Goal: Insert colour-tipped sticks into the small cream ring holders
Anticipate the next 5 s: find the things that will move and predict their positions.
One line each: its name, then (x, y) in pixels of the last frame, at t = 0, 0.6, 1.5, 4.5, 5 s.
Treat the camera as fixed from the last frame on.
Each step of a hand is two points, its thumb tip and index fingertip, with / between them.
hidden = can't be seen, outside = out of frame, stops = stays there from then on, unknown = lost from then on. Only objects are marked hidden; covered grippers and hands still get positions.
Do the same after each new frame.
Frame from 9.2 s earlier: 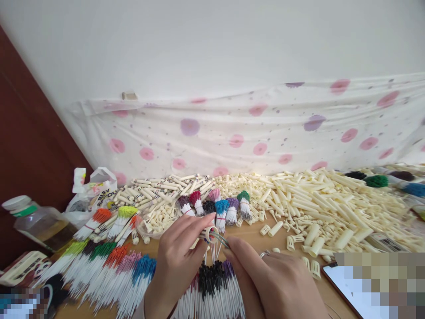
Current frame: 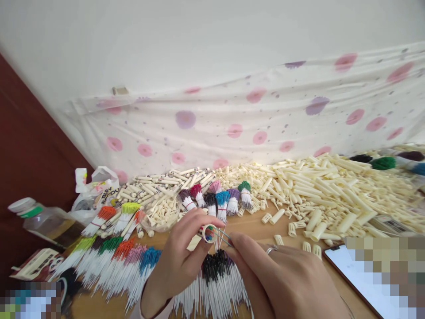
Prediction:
cream slotted tube holder: (209, 233) (210, 238) (209, 236) (206, 231) (196, 253)
teal tweezers: (226, 238) (222, 244) (223, 241) hidden (309, 286)
left hand: (214, 231)/(224, 230) (219, 235)/(227, 235) (216, 234)/(227, 233) (210, 222)/(218, 225) (213, 256)/(224, 252)
right hand: (241, 256)/(235, 265) (242, 265)/(226, 265) (246, 259)/(226, 253) unknown

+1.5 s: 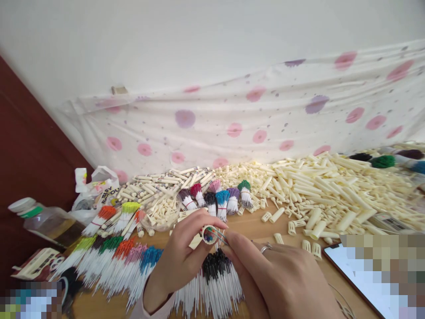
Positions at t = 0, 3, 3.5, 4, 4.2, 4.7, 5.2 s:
cream slotted tube holder: (209, 235) (205, 229) (195, 251) (206, 289) (220, 279) (229, 274) (239, 279)
teal tweezers: (223, 239) hidden (307, 284) hidden hidden hidden hidden
left hand: (216, 233)/(226, 231) (210, 221)/(217, 223) (213, 254)/(224, 251) outside/(223, 274) (119, 246)/(135, 242) unknown

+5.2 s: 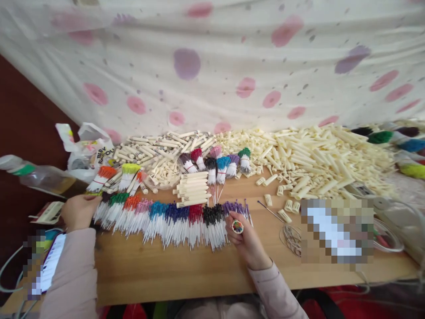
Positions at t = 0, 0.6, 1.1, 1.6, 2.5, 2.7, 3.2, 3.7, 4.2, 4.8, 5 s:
cream slotted tube holder: (238, 227) (233, 225) (232, 225) (230, 223) (229, 221) (229, 221) (225, 219) (207, 224) (205, 227) (212, 225) (216, 231)
teal tweezers: hidden hidden hidden hidden hidden hidden hidden (236, 228) (229, 247) (224, 237) (224, 236)
dark-tipped white stick: hidden (220, 233) (226, 220) (224, 218) (223, 218) hidden hidden hidden hidden hidden hidden
left hand: (107, 184)/(92, 198) (203, 240)/(198, 224) (212, 230)/(218, 217) (218, 222)/(221, 215) (218, 221)/(220, 220) (217, 219)/(221, 214) (232, 230)/(226, 206) (210, 218)/(208, 213) (204, 216)/(201, 217) (207, 218)/(211, 212) (212, 226)/(220, 219)
right hand: (230, 211)/(233, 225) (231, 204)/(232, 221) (230, 203)/(233, 221) (234, 202)/(234, 219) (233, 203)/(233, 219) (233, 203)/(233, 218) (226, 203)/(227, 219) (234, 226)/(228, 239) (222, 247)/(224, 260) (226, 241)/(223, 252) (228, 242)/(223, 247)

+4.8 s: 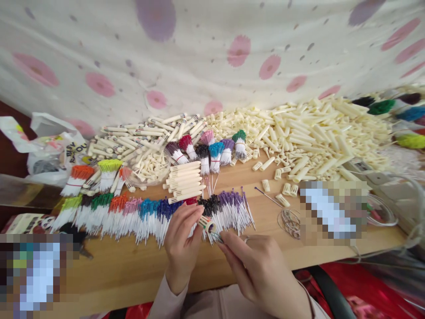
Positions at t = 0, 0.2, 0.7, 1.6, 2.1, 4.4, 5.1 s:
cream slotted tube holder: (207, 226) (211, 232) (212, 234) (213, 235) (204, 225) (229, 226) (224, 228)
teal tweezers: (220, 239) (221, 238) (221, 239) (222, 239) (237, 232) (232, 205) (231, 207)
left hand: (200, 218)/(205, 212) (206, 226)/(215, 218) (214, 233)/(222, 226) (213, 234)/(221, 226) (209, 230)/(217, 222) unknown
right hand: (224, 245)/(221, 255) (226, 247)/(220, 249) (225, 246)/(222, 250) (229, 247)/(225, 252) (230, 236)/(228, 242) (222, 205)/(229, 216) (220, 208)/(226, 217)

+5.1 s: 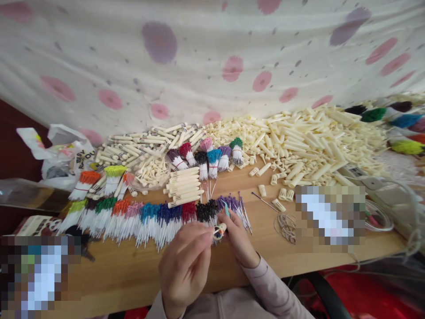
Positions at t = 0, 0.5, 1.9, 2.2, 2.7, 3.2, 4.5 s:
cream slotted tube holder: (220, 231) (220, 229) (206, 162) (205, 163) (207, 163) (206, 168) (192, 214)
teal tweezers: (226, 211) (235, 211) (232, 160) (229, 157) (224, 161) (225, 165) (235, 191)
left hand: (203, 243)/(209, 236) (204, 235)/(207, 232) (194, 167)/(202, 153) (192, 166)/(201, 152) (192, 166)/(199, 155) (200, 170)/(200, 165) (200, 209)/(196, 208)
right hand: (216, 211)/(223, 221) (224, 209)/(229, 218) (238, 164)/(227, 165) (232, 159)/(225, 160) (229, 162)/(222, 165) (227, 167)/(221, 173) (218, 192)/(219, 197)

